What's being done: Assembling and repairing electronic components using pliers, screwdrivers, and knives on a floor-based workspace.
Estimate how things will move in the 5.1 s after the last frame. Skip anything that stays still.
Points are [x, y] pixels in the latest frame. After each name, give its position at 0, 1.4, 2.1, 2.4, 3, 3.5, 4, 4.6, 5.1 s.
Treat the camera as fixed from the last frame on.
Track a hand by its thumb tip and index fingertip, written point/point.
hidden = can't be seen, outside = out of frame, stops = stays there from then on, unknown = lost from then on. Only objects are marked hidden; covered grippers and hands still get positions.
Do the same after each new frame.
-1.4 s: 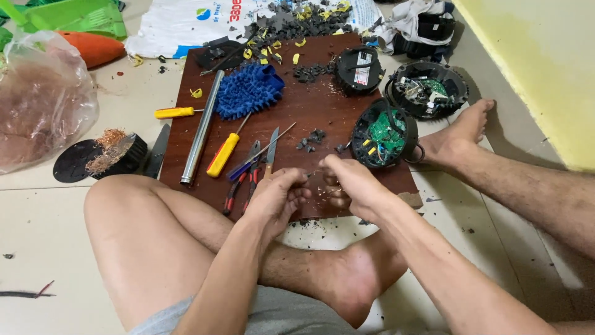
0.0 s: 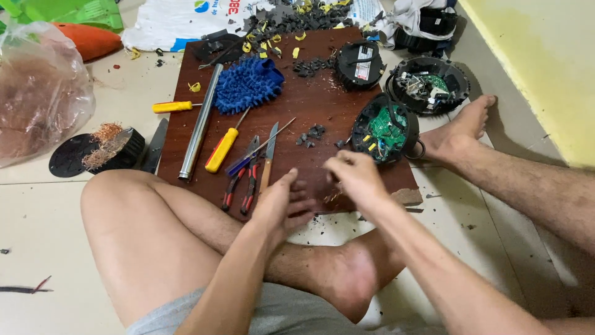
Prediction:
left hand: [295, 170]/[305, 186] [305, 171]/[308, 183] [268, 156]/[293, 169] [325, 149]/[307, 180] [174, 155]/[176, 160] [82, 119]/[112, 124] [341, 200]/[344, 208] [318, 211]/[325, 212] [317, 209]/[324, 212]
right hand: [325, 168]/[328, 174] [283, 169]/[285, 187] [287, 195]/[282, 183] [304, 196]/[308, 172] [306, 182]/[309, 179] [349, 179]/[341, 180] [458, 111]/[446, 117] [474, 153]/[471, 118] [473, 162]/[485, 93]

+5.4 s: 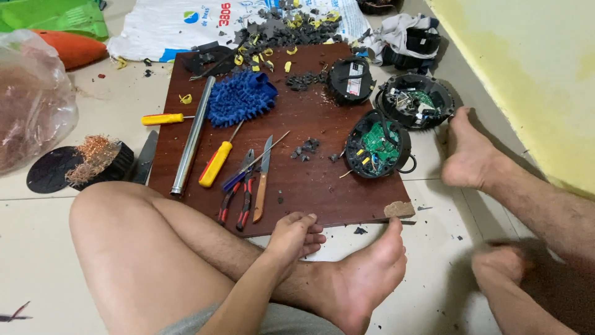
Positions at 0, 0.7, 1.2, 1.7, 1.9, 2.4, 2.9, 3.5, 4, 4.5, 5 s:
round black housing with green circuit board: [377, 146] [377, 146] [377, 146] [361, 165] [354, 170] [355, 168] [353, 164] [345, 165] [345, 171] [345, 171] [336, 175]
thin screwdriver with dark blue handle: [253, 163] [253, 163] [253, 163] [253, 163] [253, 163] [258, 158] [300, 194] [316, 204] [311, 212] [323, 208] [314, 209]
left hand: [310, 217]/[315, 221] [301, 209]/[302, 211] [299, 210]/[304, 212] [276, 207]/[271, 204] [267, 205]/[256, 198] [253, 177]/[242, 170] [288, 208]/[282, 197] [315, 217]/[317, 210] [304, 222]/[306, 223] [320, 225]/[319, 213] [317, 232]/[318, 235]
right hand: [453, 173]/[465, 106] [436, 159]/[431, 160] [447, 85]/[447, 87] [372, 154]/[373, 130] [360, 160]/[362, 136] [352, 157]/[356, 133] [342, 133]/[352, 132] [340, 132]/[346, 132] [341, 138]/[349, 136] [344, 140]/[350, 139] [328, 145]/[335, 142]

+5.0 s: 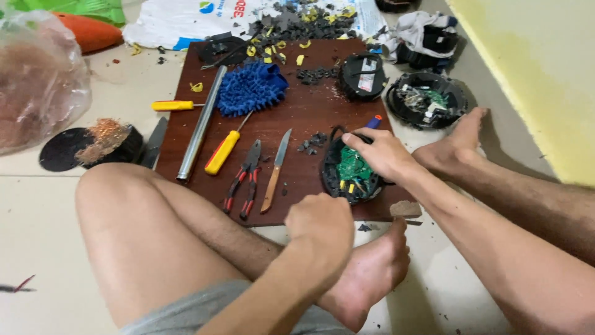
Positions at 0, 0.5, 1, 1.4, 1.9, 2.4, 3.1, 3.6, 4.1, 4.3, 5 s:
round black housing with green circuit board: [353, 167] [361, 164] [353, 162] [355, 163] [362, 166] [360, 160] [366, 153] stops
thin screwdriver with dark blue handle: [328, 201] [320, 201] [311, 201] [317, 200] [326, 181] [341, 193] [326, 184] stops
red and black pliers: [246, 178] [246, 178] [246, 178] [246, 178] [246, 178] [246, 178] [254, 163] [254, 164] [246, 157] [294, 164] [329, 172]
left hand: [326, 225]/[326, 228] [319, 205]/[322, 210] [298, 206]/[305, 204] [302, 212]/[309, 207] [315, 203]/[318, 198] [335, 216]/[333, 205] [265, 172]/[250, 160] [256, 181]/[237, 172] [247, 168]/[229, 165] [278, 173]/[271, 159] [319, 170]/[314, 168]
right hand: [344, 138]/[351, 135] [353, 132]/[361, 129] [348, 132]/[353, 129] [346, 133]/[353, 130] [348, 137]/[351, 130] [360, 127]/[368, 128] [370, 120]/[378, 120] stops

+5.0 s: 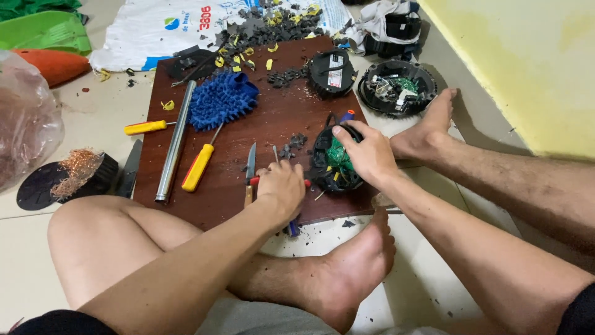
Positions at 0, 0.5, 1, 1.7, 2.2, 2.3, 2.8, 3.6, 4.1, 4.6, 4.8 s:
round black housing with green circuit board: [339, 159] [330, 161] [346, 152] [356, 152] [356, 152] [356, 152] [350, 162] [351, 162] [353, 165] [348, 161] [348, 162]
red and black pliers: [296, 182] [303, 193] [293, 187] [273, 195] [278, 190] [286, 188] [304, 182] [313, 183] [323, 183] [311, 177] [297, 174]
small yellow capacitor: [329, 168] hidden hidden [362, 99] [413, 69] [405, 83] stops
left hand: [295, 180]/[291, 178] [313, 202]/[310, 208] [300, 199]/[290, 198] [285, 208]/[281, 215] [274, 205]/[272, 205] [278, 202]/[275, 200] [292, 182]/[294, 174] [306, 181]/[305, 180] [308, 191]/[305, 189] [304, 181]/[300, 177] [313, 186]/[314, 190]
right hand: [335, 129]/[342, 125] [327, 138]/[331, 129] [337, 136]/[331, 118] [377, 95]/[373, 93] [428, 65]/[425, 65] [411, 54]/[413, 60] [337, 129]/[349, 130] [338, 131]/[346, 132] [338, 131]/[344, 133] [339, 127]/[345, 127] [344, 125]/[349, 128]

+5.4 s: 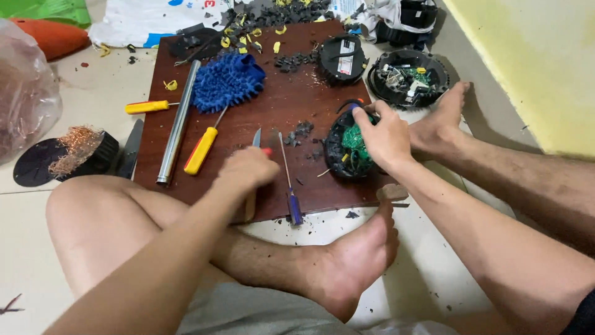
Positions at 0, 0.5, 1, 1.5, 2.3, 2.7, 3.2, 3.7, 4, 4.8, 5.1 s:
thin screwdriver with dark blue handle: [289, 183] [289, 183] [285, 178] [271, 221] [305, 203] [314, 202] [310, 205] [306, 207] [304, 211] [310, 199] [314, 202]
red and black pliers: [265, 154] [214, 170] stops
left hand: [267, 168]/[257, 168] [274, 183]/[258, 176] [294, 197]/[282, 188] [298, 222]/[300, 207] [311, 217]/[319, 205] [309, 216]/[317, 203] [318, 193]/[316, 191] [324, 221]/[328, 207] [320, 217]/[323, 205] [327, 216]/[334, 192] [348, 207]/[334, 208]
right hand: [355, 111]/[363, 112] [353, 112]/[363, 112] [345, 118]/[354, 116] [347, 119]/[357, 121] [342, 120]/[352, 117] [341, 119]/[353, 117] [343, 119]/[353, 118] [353, 110]/[363, 114] [356, 114]/[362, 117] [358, 112]/[370, 113] [359, 114]/[370, 114]

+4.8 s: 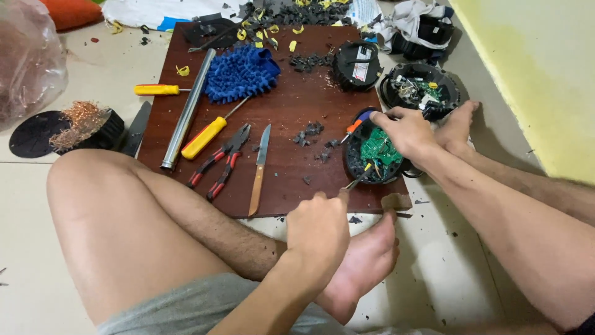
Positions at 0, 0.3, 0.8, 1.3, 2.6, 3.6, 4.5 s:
thin screwdriver with dark blue handle: [348, 189] [349, 193] [351, 200] [359, 186] [245, 144] [226, 157] [225, 136]
wooden-handled knife: [260, 168] [260, 168] [260, 168] [260, 168] [252, 160] stops
left hand: [335, 215]/[343, 191] [358, 207]/[342, 207] [346, 220]/[350, 211] [353, 214]/[353, 204] [247, 164]/[239, 146] [223, 164]/[211, 165] [221, 164]/[207, 157]

